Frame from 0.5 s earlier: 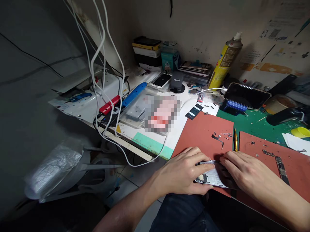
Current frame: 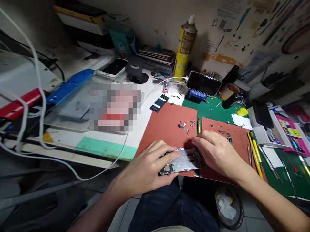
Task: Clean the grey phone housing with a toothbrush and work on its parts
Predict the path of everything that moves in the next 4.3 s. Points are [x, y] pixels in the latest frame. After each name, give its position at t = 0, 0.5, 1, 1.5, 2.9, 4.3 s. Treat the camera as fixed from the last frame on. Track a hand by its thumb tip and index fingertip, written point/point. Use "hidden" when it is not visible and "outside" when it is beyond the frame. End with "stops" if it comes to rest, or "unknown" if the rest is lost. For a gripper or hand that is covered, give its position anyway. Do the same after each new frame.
right hand: [198, 143]/[193, 143] [201, 168]/[197, 166] [200, 165]/[196, 164] [227, 162]/[225, 160] [194, 119]/[191, 122] [192, 150]/[189, 154]

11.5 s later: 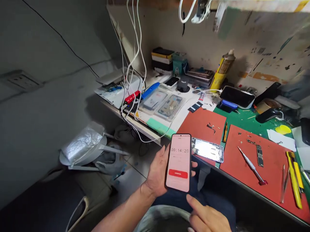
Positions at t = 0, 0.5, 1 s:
smartphone with lit screen: [179, 162] [182, 156] [181, 154]
left hand: [168, 145]/[185, 144] [173, 144]/[188, 141] [173, 142]/[185, 138]

